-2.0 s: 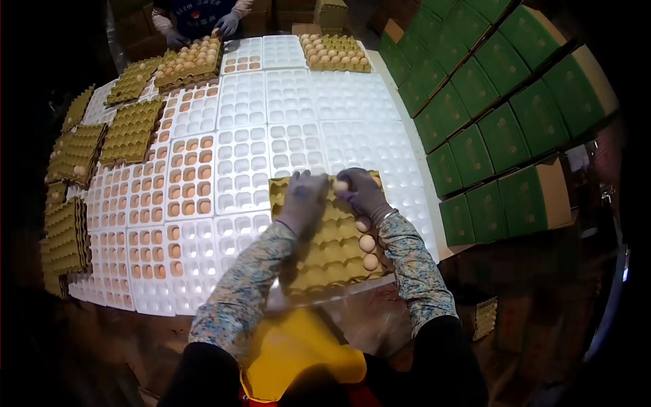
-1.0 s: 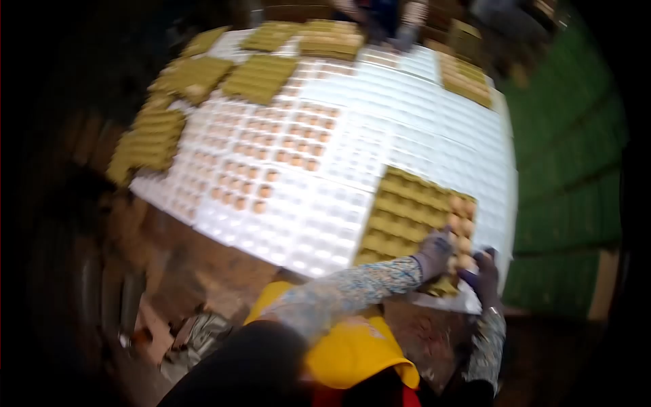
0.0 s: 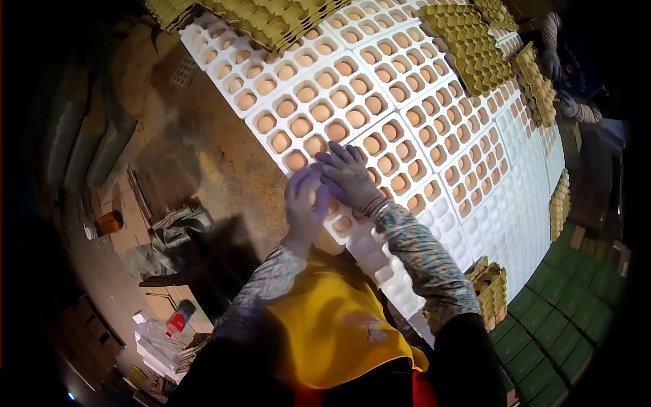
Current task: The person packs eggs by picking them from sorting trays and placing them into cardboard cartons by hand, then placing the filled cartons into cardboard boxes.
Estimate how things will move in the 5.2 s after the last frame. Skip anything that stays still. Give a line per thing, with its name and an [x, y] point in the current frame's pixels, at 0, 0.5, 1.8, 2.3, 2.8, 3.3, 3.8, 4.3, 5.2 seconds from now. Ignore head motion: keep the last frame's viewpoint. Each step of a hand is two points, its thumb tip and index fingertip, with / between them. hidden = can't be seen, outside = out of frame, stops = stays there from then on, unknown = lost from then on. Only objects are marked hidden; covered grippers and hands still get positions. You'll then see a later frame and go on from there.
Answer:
olive pulp egg tray: [488, 293] [488, 293] [488, 293] [488, 293] [488, 293] [466, 310] [435, 94] [407, 71] [407, 71]
handful of brown eggs: [317, 195] [405, 250] hidden hidden hidden hidden hidden hidden hidden
handful of brown eggs: [492, 321] [492, 321] [493, 300] [469, 230] [425, 226] [424, 223] [424, 223] hidden hidden
handful of brown eggs: [492, 326] [492, 326] [500, 317] [467, 297] [432, 242] [431, 236] stops
handful of brown eggs: hidden hidden hidden hidden hidden hidden hidden [457, 316] [476, 310]
left hand: [324, 189]/[314, 172] [441, 262]/[452, 251] [497, 309]/[500, 302] [474, 257]/[486, 239] [432, 238]/[447, 229] [458, 318]/[468, 304] [457, 217]/[456, 195] [462, 317]/[462, 308] [467, 315]/[473, 306]
right hand: [331, 177]/[321, 163] [500, 343]/[505, 338] [498, 325]/[505, 318] [468, 311]/[483, 298] [442, 248]/[448, 239] [483, 348]/[478, 350] [458, 345]/[466, 340] [473, 334]/[471, 329] [476, 330]/[481, 326]

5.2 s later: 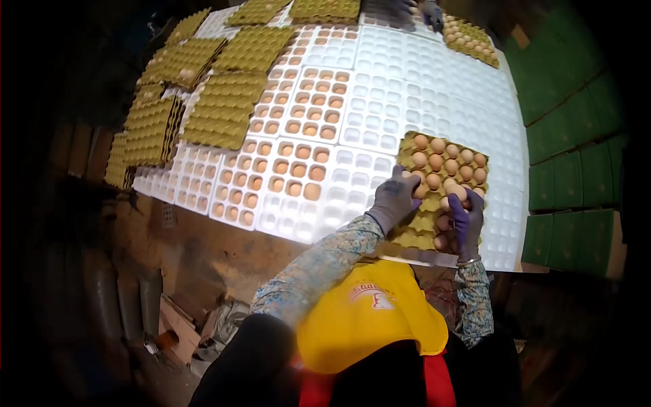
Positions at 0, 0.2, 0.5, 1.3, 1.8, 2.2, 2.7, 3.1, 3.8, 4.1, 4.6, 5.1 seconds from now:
handful of brown eggs: [415, 183] [311, 189] [274, 205] [271, 206] hidden hidden hidden hidden hidden hidden hidden hidden
handful of brown eggs: [456, 196] [366, 207] [306, 204] [300, 213] hidden hidden hidden hidden hidden hidden hidden hidden
handful of brown eggs: hidden hidden hidden hidden hidden [421, 206] [435, 203] [369, 138] [355, 119] stops
handful of brown eggs: hidden hidden hidden hidden hidden [489, 229] [463, 206] [464, 168] [373, 122] stops
handful of brown eggs: hidden hidden hidden hidden hidden hidden hidden hidden hidden [418, 145] [440, 165] [427, 147]
handful of brown eggs: hidden hidden hidden hidden hidden hidden hidden hidden hidden [450, 181] [461, 169] [442, 162]
left hand: [414, 196]/[411, 183] [322, 195]/[315, 186] [287, 216]/[278, 191] [274, 205]/[272, 192] [415, 220]/[422, 210] [447, 210]/[442, 201] [457, 205]/[458, 197] [383, 147]/[378, 126] [370, 96]/[368, 91] [422, 173]/[424, 163] [443, 181]/[437, 174] [422, 158]/[420, 151]
right hand: [442, 199]/[450, 192] [357, 220]/[366, 202] [305, 218]/[305, 201] [401, 214]/[399, 200] [468, 248]/[473, 236] [498, 224]/[494, 216] [468, 219]/[472, 202] [457, 168]/[461, 153] [390, 87]/[389, 78] [446, 179]/[446, 168] [461, 163]/[460, 156] [443, 161]/[442, 149]

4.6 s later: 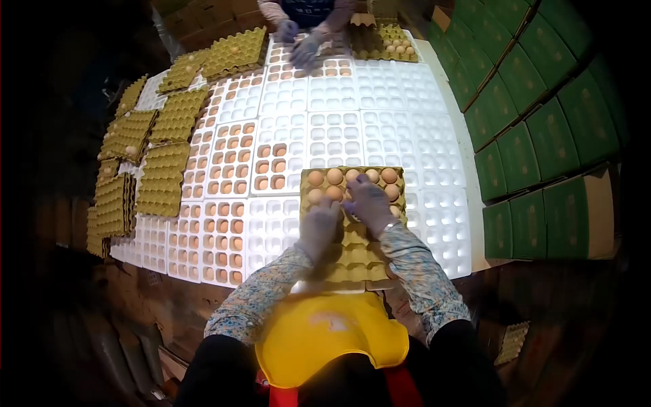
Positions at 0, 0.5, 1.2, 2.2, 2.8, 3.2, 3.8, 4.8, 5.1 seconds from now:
handful of brown eggs: [323, 201] [309, 186] [264, 125] [275, 132] [275, 132] hidden hidden hidden hidden
handful of brown eggs: [356, 195] [341, 191] [291, 157] [295, 165] [295, 165] [295, 165] hidden hidden hidden
handful of brown eggs: hidden hidden hidden [348, 169] [369, 193] [274, 116] [277, 118] hidden hidden
handful of brown eggs: hidden hidden hidden [374, 176] [385, 179] [362, 150] [334, 118] stops
handful of brown eggs: hidden hidden hidden hidden hidden hidden hidden [402, 178] [411, 190]
left hand: [339, 213]/[331, 207] [314, 195]/[311, 189] [273, 128]/[269, 122] [358, 174]/[355, 161] [375, 218]/[369, 207] [281, 115]/[276, 118] [275, 116]/[278, 110] [391, 214]/[416, 216] [400, 211]/[414, 208]
right hand: [347, 192]/[347, 184] [336, 193]/[333, 181] [285, 137]/[284, 140] [375, 172]/[378, 167] [380, 190]/[380, 183] [348, 151]/[356, 143] [336, 102]/[340, 105] [404, 262]/[415, 258] [398, 248]/[409, 252]

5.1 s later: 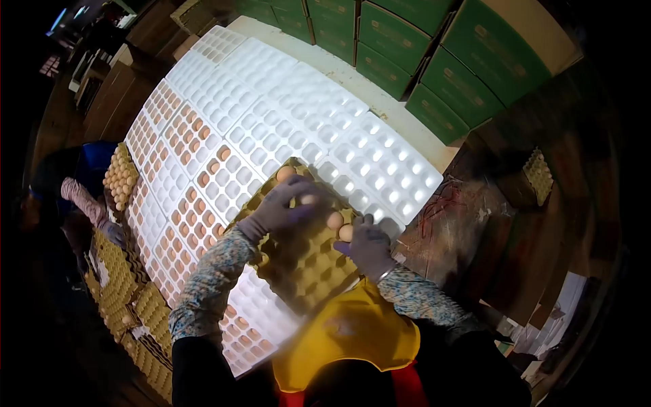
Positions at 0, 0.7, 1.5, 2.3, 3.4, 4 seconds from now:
olive pulp egg tray: [303, 239] [303, 239] [303, 239] [295, 231] [153, 325] [156, 321]
olive pulp egg tray: hidden hidden hidden hidden [312, 228] [344, 181]
handful of brown eggs: [297, 187] [274, 168] [186, 195] [197, 211] hidden hidden
handful of brown eggs: [346, 232] [302, 181] [206, 168] [209, 190] hidden hidden
left hand: [310, 208]/[320, 195] [283, 173]/[292, 159] [200, 192]/[189, 179] [276, 292]/[257, 285] [168, 336]/[155, 335] [172, 308]/[161, 309]
right hand: [342, 235]/[358, 226] [291, 190]/[306, 174] [209, 173]/[205, 169] [324, 214]/[325, 190] [305, 239]/[306, 222] [338, 232]/[340, 216]

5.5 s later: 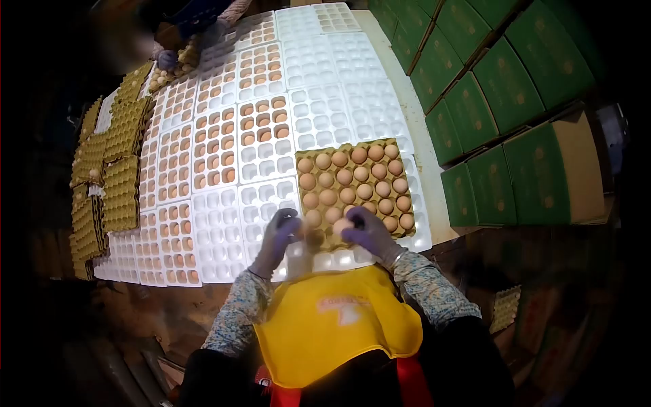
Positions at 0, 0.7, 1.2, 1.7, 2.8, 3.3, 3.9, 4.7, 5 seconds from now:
handful of brown eggs: [300, 228] [307, 199] [266, 154] [253, 161] [253, 164] [253, 164] hidden hidden hidden
handful of brown eggs: [344, 226] [331, 196] [281, 153] [281, 159] [281, 159] [281, 159] hidden hidden hidden
handful of brown eggs: hidden hidden hidden hidden [348, 224] [228, 214] stops
handful of brown eggs: hidden hidden hidden hidden [378, 219] [281, 209] [252, 213] stops
handful of brown eggs: hidden hidden hidden hidden hidden hidden hidden [343, 183] [345, 167]
handful of brown eggs: hidden hidden hidden hidden hidden hidden hidden [360, 175] [377, 159]
left hand: [303, 223]/[303, 217] [315, 204]/[307, 195] [258, 169]/[265, 151] [252, 158]/[250, 148] [353, 233]/[351, 225] [230, 223]/[226, 209] [234, 227]/[232, 216] [348, 192]/[345, 183] [342, 177]/[341, 171]
right hand: [346, 228]/[343, 223] [327, 201]/[330, 188] [279, 153]/[278, 146] [269, 127]/[268, 122] [379, 228]/[370, 218] [274, 222]/[270, 205] [255, 234]/[249, 224] [366, 167]/[365, 167] [367, 154]/[360, 147]

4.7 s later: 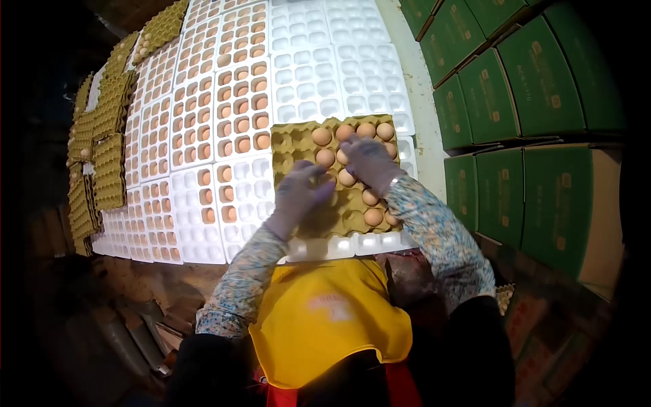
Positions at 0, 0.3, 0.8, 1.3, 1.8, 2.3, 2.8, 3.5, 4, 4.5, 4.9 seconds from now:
handful of brown eggs: [317, 175] [320, 155] [280, 159] [191, 225] [154, 217] [145, 202] [161, 200] [194, 201] [194, 201] hidden hidden
handful of brown eggs: [348, 156] [368, 140] [347, 159] [349, 125] [324, 122] [194, 195] [195, 196] [195, 196] [195, 196] hidden hidden
handful of brown eggs: hidden hidden hidden hidden hidden hidden [353, 207] [370, 203] [383, 207] [471, 171] [427, 122]
handful of brown eggs: hidden hidden hidden hidden hidden hidden [368, 210] [395, 198] [411, 201] [509, 205] [445, 196]
left hand: [326, 182]/[323, 171] [319, 165]/[319, 157] [280, 156]/[288, 147] [188, 227]/[198, 212] [160, 218]/[165, 207] [163, 207]/[158, 187] [172, 212]/[169, 203] [378, 221]/[377, 211] [393, 213]/[383, 192] [479, 187]/[476, 174] [450, 138]/[450, 129]
right hand: [352, 152]/[351, 151] [352, 137]/[345, 128] [345, 159]/[332, 148] [332, 130]/[331, 124] [293, 144]/[293, 125] [182, 204]/[176, 195] [371, 206]/[379, 195] [400, 202]/[399, 191] [413, 204]/[413, 192] [511, 200]/[507, 195] [470, 195]/[459, 185]

